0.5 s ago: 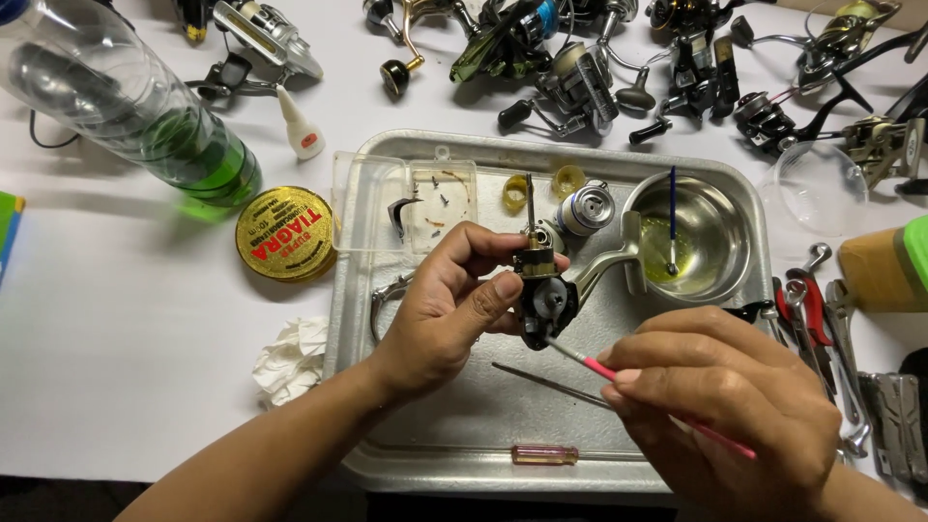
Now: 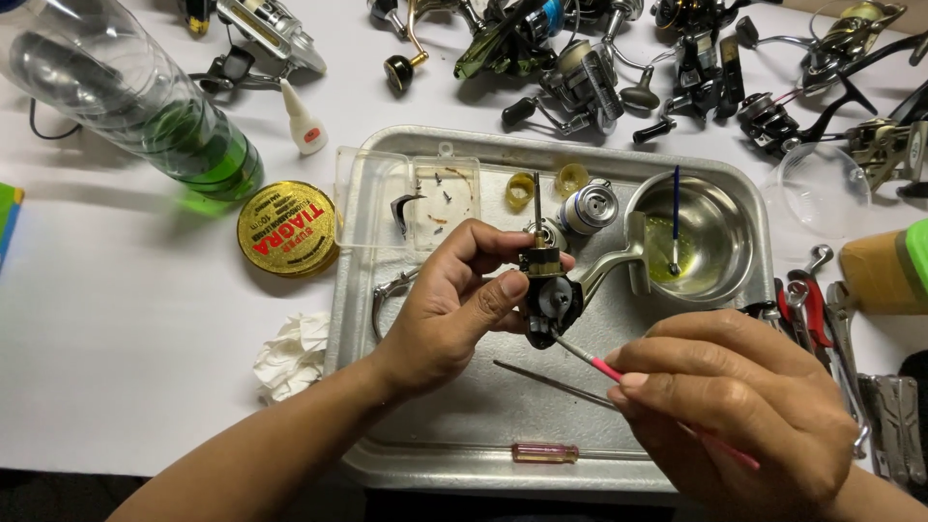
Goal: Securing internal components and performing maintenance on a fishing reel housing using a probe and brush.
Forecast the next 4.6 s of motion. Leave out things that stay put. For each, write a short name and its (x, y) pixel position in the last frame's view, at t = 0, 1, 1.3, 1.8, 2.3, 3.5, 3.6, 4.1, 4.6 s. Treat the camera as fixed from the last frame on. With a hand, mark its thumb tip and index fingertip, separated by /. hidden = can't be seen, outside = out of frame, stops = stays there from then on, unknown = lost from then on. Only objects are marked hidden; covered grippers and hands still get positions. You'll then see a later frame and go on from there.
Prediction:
pink-handled brush: (655, 400) (670, 384) (673, 397) (678, 387) (706, 356) (651, 376) (650, 378) (660, 384) (679, 362)
right hand: (620, 393)/(632, 379) (632, 373)/(645, 366) (631, 388)/(644, 377) (646, 385)/(660, 373) (665, 348)/(688, 346) (610, 371)/(627, 360) (613, 371)/(625, 360) (625, 378)/(638, 371) (640, 353)/(658, 350)

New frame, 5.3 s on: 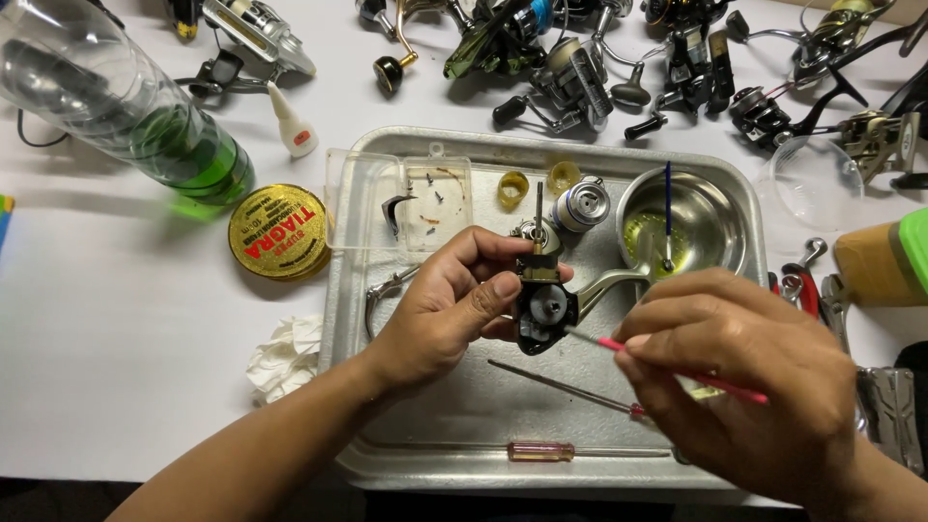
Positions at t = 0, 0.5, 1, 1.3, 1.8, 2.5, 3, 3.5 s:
open black fishing reel body: (545, 300) (547, 302) (548, 304) (547, 300) (546, 301) (548, 305) (504, 248) (375, 163)
pink-handled brush: (666, 364) (648, 374) (653, 385) (664, 373) (683, 383) (663, 386) (825, 384) (513, 293)
left hand: (516, 281)/(528, 260) (515, 282)/(530, 262) (517, 285)/(531, 263) (516, 280)/(531, 260) (515, 280)/(530, 260) (515, 281)/(534, 260) (456, 232)/(475, 199) (317, 157)/(327, 135)
right hand: (620, 353)/(641, 351) (601, 363)/(622, 365) (611, 377)/(630, 378) (625, 360)/(644, 362) (639, 374)/(658, 371) (616, 378)/(637, 375) (819, 376)/(872, 352) (545, 297)/(507, 274)

